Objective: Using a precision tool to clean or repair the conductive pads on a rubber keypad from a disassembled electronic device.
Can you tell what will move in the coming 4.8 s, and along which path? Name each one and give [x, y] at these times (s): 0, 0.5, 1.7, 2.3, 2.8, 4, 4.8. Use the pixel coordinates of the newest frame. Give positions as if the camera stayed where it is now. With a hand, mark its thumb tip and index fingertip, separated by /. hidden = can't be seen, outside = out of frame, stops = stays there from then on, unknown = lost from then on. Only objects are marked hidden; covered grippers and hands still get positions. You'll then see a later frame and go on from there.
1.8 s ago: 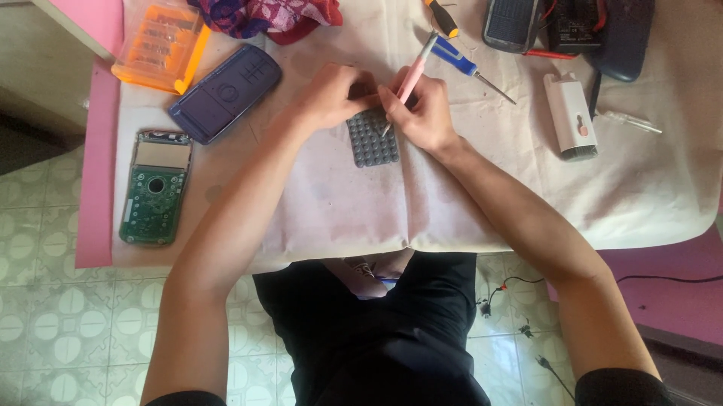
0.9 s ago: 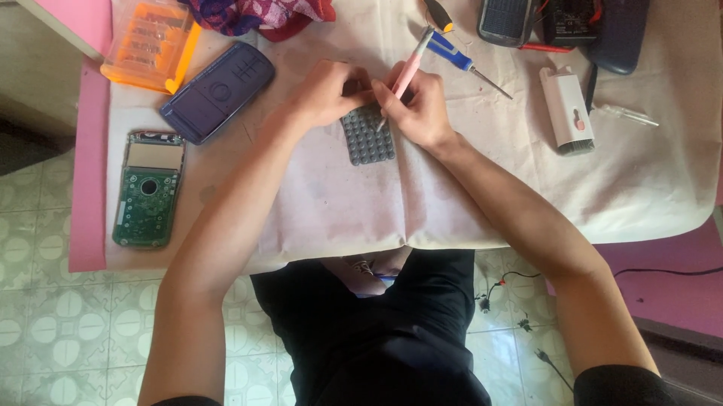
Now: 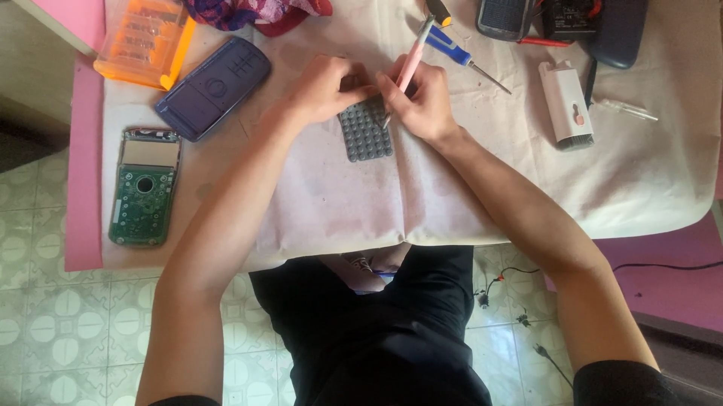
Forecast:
left hand: [378, 89]/[365, 93] [378, 88]/[361, 93] [377, 89]/[367, 95] [371, 76]/[356, 76] [367, 77]/[356, 75] [362, 77]/[347, 76] [363, 79]/[351, 80]

